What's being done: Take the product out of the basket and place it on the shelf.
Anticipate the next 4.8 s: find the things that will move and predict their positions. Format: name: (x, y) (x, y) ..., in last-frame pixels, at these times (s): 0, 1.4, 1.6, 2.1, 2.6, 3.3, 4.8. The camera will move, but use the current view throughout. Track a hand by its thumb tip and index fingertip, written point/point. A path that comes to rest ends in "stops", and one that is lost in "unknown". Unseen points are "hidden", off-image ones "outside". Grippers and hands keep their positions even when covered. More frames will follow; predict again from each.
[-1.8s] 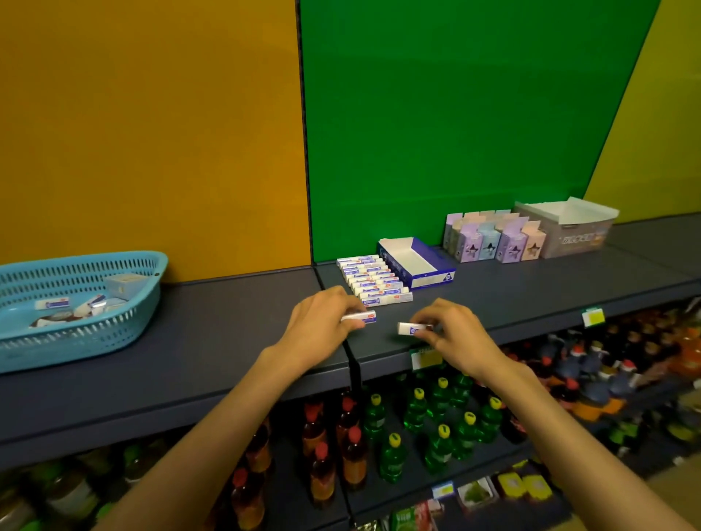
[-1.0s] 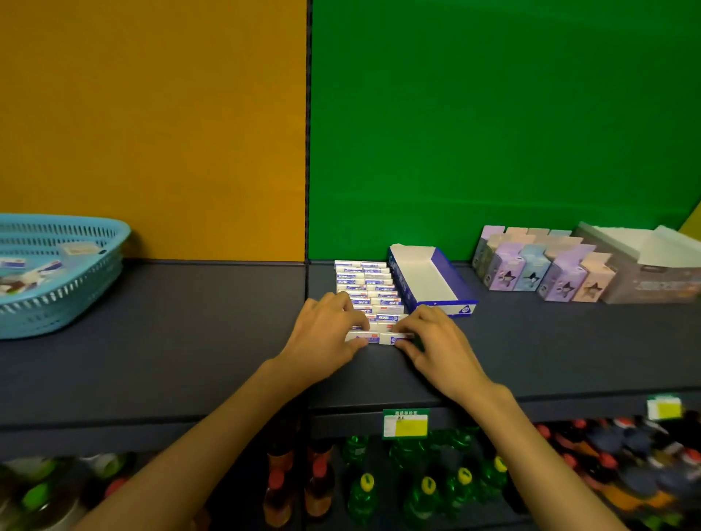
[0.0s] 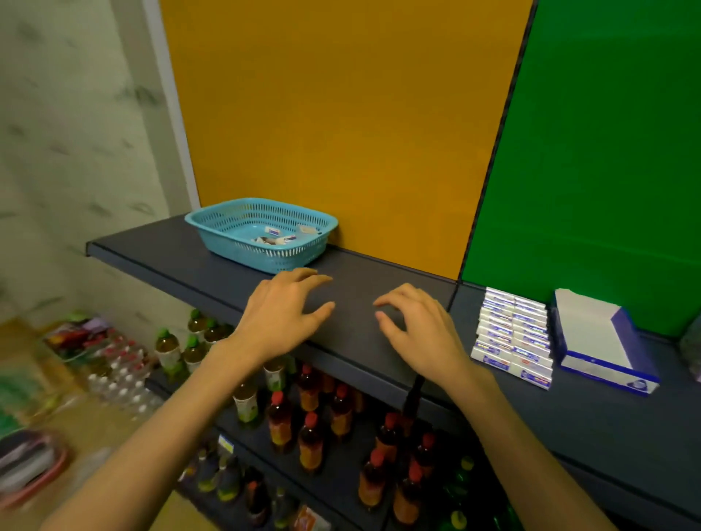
small white and blue pack: (272, 230) (272, 230) (272, 230) (273, 230) (274, 222) (286, 206) (490, 366)
light blue box with star: (308, 232) (308, 232) (308, 232) (302, 232) (303, 232) (318, 225) outside
left hand: (335, 300)/(330, 272) (217, 198)/(225, 187) (241, 202)/(251, 194) (267, 230)/(275, 226) (271, 225)/(273, 221) (285, 206)/(293, 206) (496, 371)/(499, 359)
right hand: (379, 311)/(375, 303) (280, 206)/(285, 202) (294, 204)/(299, 201) (292, 223)/(300, 221) (294, 237)/(307, 228) (308, 232)/(322, 220) outside

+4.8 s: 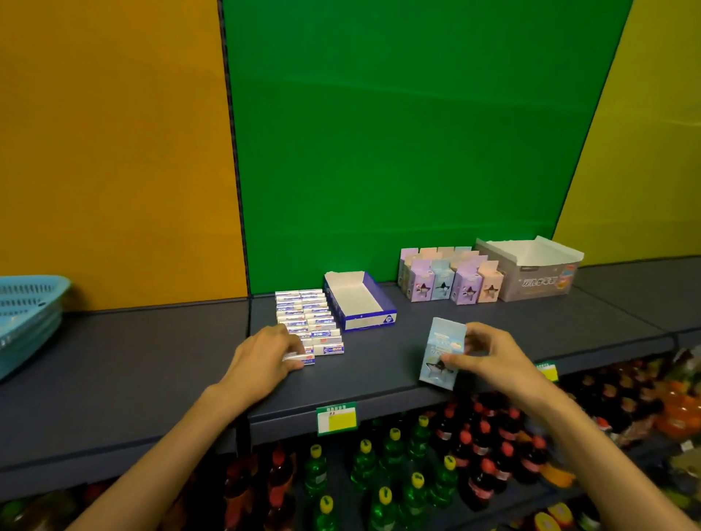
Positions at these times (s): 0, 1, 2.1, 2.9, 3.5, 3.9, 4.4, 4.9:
light blue box with star: (442, 354) (452, 280) (447, 287) stops
left hand: (305, 360)/(304, 349) (405, 294)/(393, 283) (274, 325)/(245, 298) outside outside outside outside outside
right hand: (443, 360)/(446, 340) (454, 285)/(453, 262) (315, 307)/(300, 292) outside outside outside outside outside

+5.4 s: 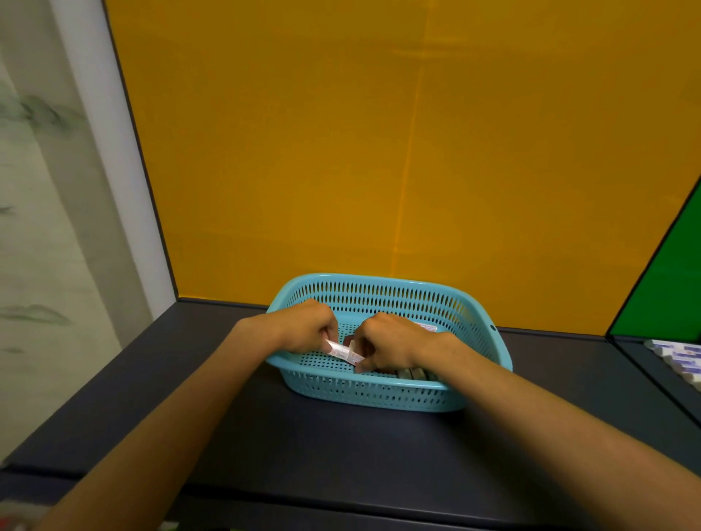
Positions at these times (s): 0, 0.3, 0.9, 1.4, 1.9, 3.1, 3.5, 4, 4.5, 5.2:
small white and blue pack: (337, 349) (328, 317) (432, 291) outside outside outside (690, 343) outside hidden hidden
small white and blue pack: (357, 358) (360, 360) (481, 328) outside outside outside stops
left hand: (330, 347)/(333, 343) (326, 317)/(331, 311) (437, 298)/(447, 285) outside outside outside (679, 347)/(673, 336) outside outside/(682, 362) outside/(334, 505)
right hand: (355, 371)/(364, 355) (364, 368)/(358, 353) (475, 345)/(471, 319) outside outside outside outside outside outside (469, 463)/(441, 425)

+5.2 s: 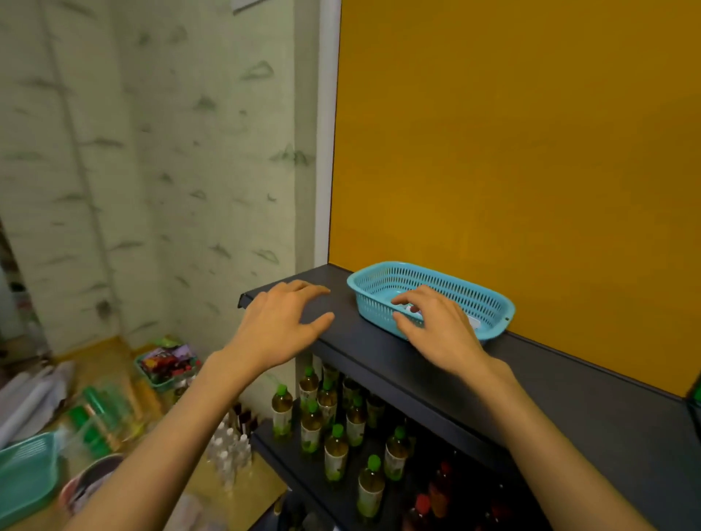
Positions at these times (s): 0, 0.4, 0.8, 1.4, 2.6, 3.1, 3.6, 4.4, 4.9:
small white and blue pack: hidden hidden (408, 306) (410, 306) (380, 253) (399, 257) (492, 305) outside outside
small white and blue pack: hidden hidden (423, 308) (423, 308) (413, 311) (428, 284) (548, 349) outside outside
left hand: (333, 310)/(330, 286) (330, 279)/(331, 262) (384, 264)/(388, 250) (405, 305)/(416, 301) (388, 260)/(392, 257) (407, 267)/(412, 260) (499, 318)/(509, 310) outside outside
right hand: (394, 313)/(392, 300) (394, 288)/(395, 279) (435, 279)/(437, 272) (439, 288)/(444, 277) (415, 318)/(421, 311) (427, 294)/(431, 288) (546, 359)/(549, 350) outside outside

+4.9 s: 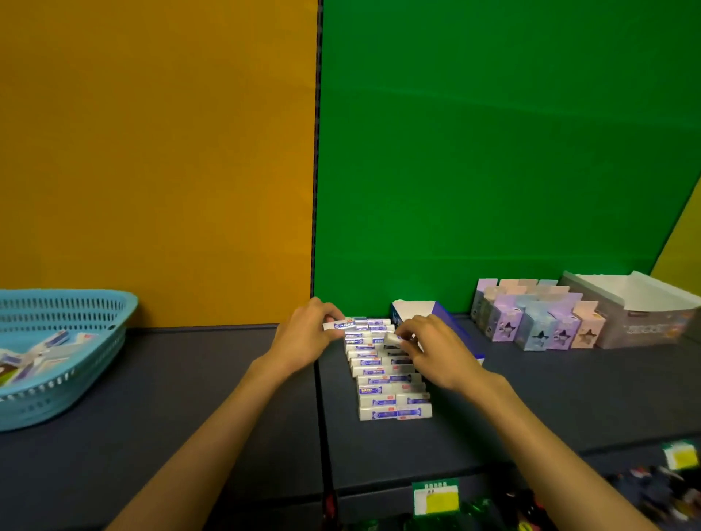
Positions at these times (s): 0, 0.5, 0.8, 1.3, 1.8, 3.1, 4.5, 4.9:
small white and blue pack: (340, 325) (354, 320) (356, 324) (358, 324) hidden hidden hidden hidden
small white and blue pack: (398, 340) (384, 313) (379, 318) (380, 319) hidden hidden hidden hidden
left hand: (343, 328)/(343, 319) (359, 321)/(358, 312) (359, 325)/(361, 313) (361, 324)/(357, 314) (331, 305)/(320, 288) outside outside/(15, 341) outside
right hand: (403, 339)/(396, 332) (395, 314)/(387, 312) (389, 318)/(380, 317) (386, 317)/(379, 314) (352, 306)/(344, 295) outside (17, 325)/(26, 320) (4, 348)/(21, 346)

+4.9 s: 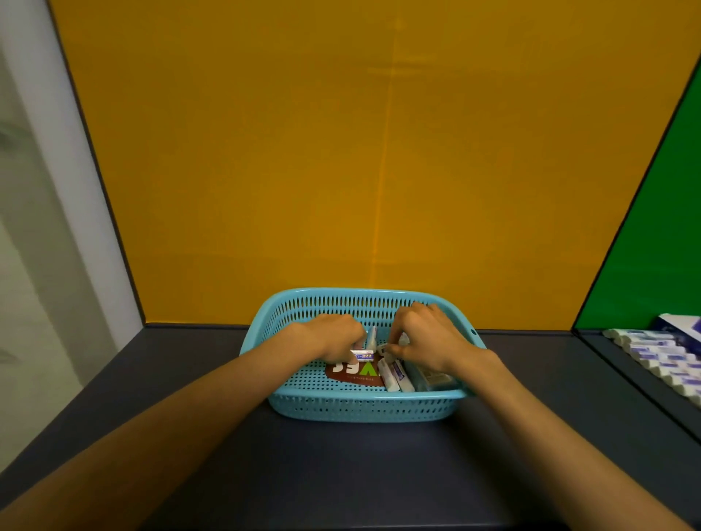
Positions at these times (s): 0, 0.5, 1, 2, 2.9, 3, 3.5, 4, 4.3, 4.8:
small white and blue pack: (363, 356) (341, 319) (327, 317) (638, 370) outside (689, 358) (658, 341) (652, 344) (652, 344) hidden
small white and blue pack: (388, 374) (380, 375) (374, 378) (687, 411) outside outside (683, 337) (655, 339) (663, 338) hidden
left hand: (357, 361)/(352, 350) (343, 323)/(343, 316) (330, 323)/(332, 311) (651, 388)/(652, 364) outside (699, 363)/(688, 352) (666, 344)/(654, 329) (659, 347)/(648, 334) (659, 347)/(650, 334) (666, 333)/(636, 314)
right hand: (384, 343)/(388, 342) (372, 373)/(381, 363) (374, 384)/(371, 372) outside/(691, 408) outside outside (698, 340)/(685, 328) (669, 338)/(652, 328) (674, 338)/(659, 326) (684, 335)/(664, 327)

